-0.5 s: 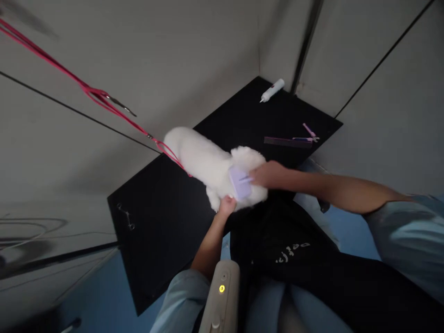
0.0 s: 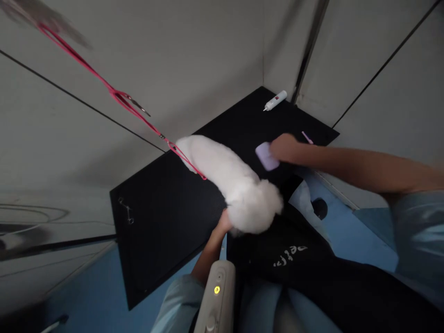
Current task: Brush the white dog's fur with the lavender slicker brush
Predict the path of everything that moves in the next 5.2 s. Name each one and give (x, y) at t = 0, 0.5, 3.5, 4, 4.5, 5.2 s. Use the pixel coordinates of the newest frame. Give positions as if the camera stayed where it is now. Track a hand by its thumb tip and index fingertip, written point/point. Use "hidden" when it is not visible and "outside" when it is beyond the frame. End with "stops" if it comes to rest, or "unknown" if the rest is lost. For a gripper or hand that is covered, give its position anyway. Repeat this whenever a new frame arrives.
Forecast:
lavender slicker brush: (268, 155) (289, 212) (265, 190) (261, 211) (277, 185) (262, 204)
small white dog: (231, 180) (225, 182) hidden hidden (224, 197) (222, 196)
left hand: (243, 211)/(240, 216) (243, 226)/(237, 226) unknown
right hand: (273, 156)/(276, 159) (310, 219)/(291, 213) (263, 179)/(268, 183) (264, 192)/(266, 191) (276, 181)/(278, 182) (265, 188)/(267, 189)

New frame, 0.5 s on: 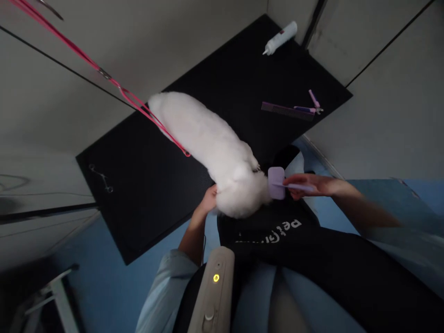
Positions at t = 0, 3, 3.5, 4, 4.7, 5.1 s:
lavender slicker brush: (281, 184) (258, 160) (251, 182) (271, 155) (252, 175) (252, 163)
small white dog: (212, 150) hidden hidden (212, 166) stops
right hand: (304, 192)/(283, 185) (256, 148)/(261, 153) (256, 162)/(258, 162) (270, 151)/(272, 152) (257, 158)/(259, 159) (249, 158)/(251, 158)

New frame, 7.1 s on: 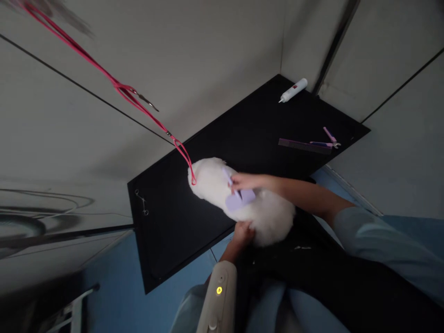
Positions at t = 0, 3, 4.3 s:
lavender slicker brush: (239, 196) (249, 217) (202, 182)
small white dog: (236, 198) (229, 190) (186, 182)
left hand: (251, 228)/(254, 227) (209, 160)/(202, 158) (195, 161)/(196, 168)
right hand: (232, 165)/(235, 167) (241, 214)/(244, 215) (212, 175)/(214, 174)

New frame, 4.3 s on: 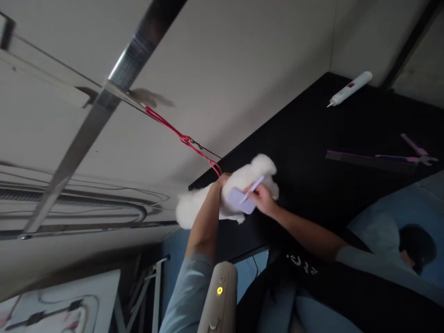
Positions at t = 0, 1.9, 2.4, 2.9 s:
lavender slicker brush: (243, 198) (306, 175) (355, 172) (362, 169)
small white dog: (229, 192) hidden hidden (274, 190)
right hand: (252, 193)/(254, 190) (321, 173)/(323, 171) (360, 174)/(362, 177) (359, 166)/(362, 167)

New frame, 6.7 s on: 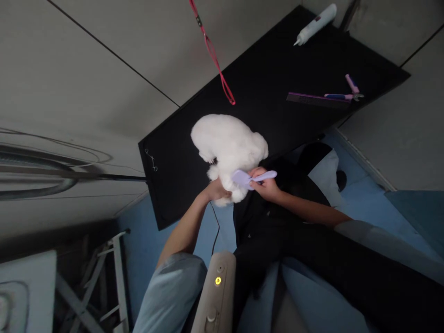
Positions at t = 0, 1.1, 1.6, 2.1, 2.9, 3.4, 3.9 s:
lavender slicker brush: (246, 179) (267, 170) (246, 185) (249, 176) (245, 175) (249, 203) (248, 204)
right hand: (248, 178)/(253, 175) (263, 174)/(267, 172) (251, 181)/(255, 176) (255, 173)/(259, 169) (249, 169)/(253, 166) (234, 202)/(227, 188) (233, 204)/(228, 189)

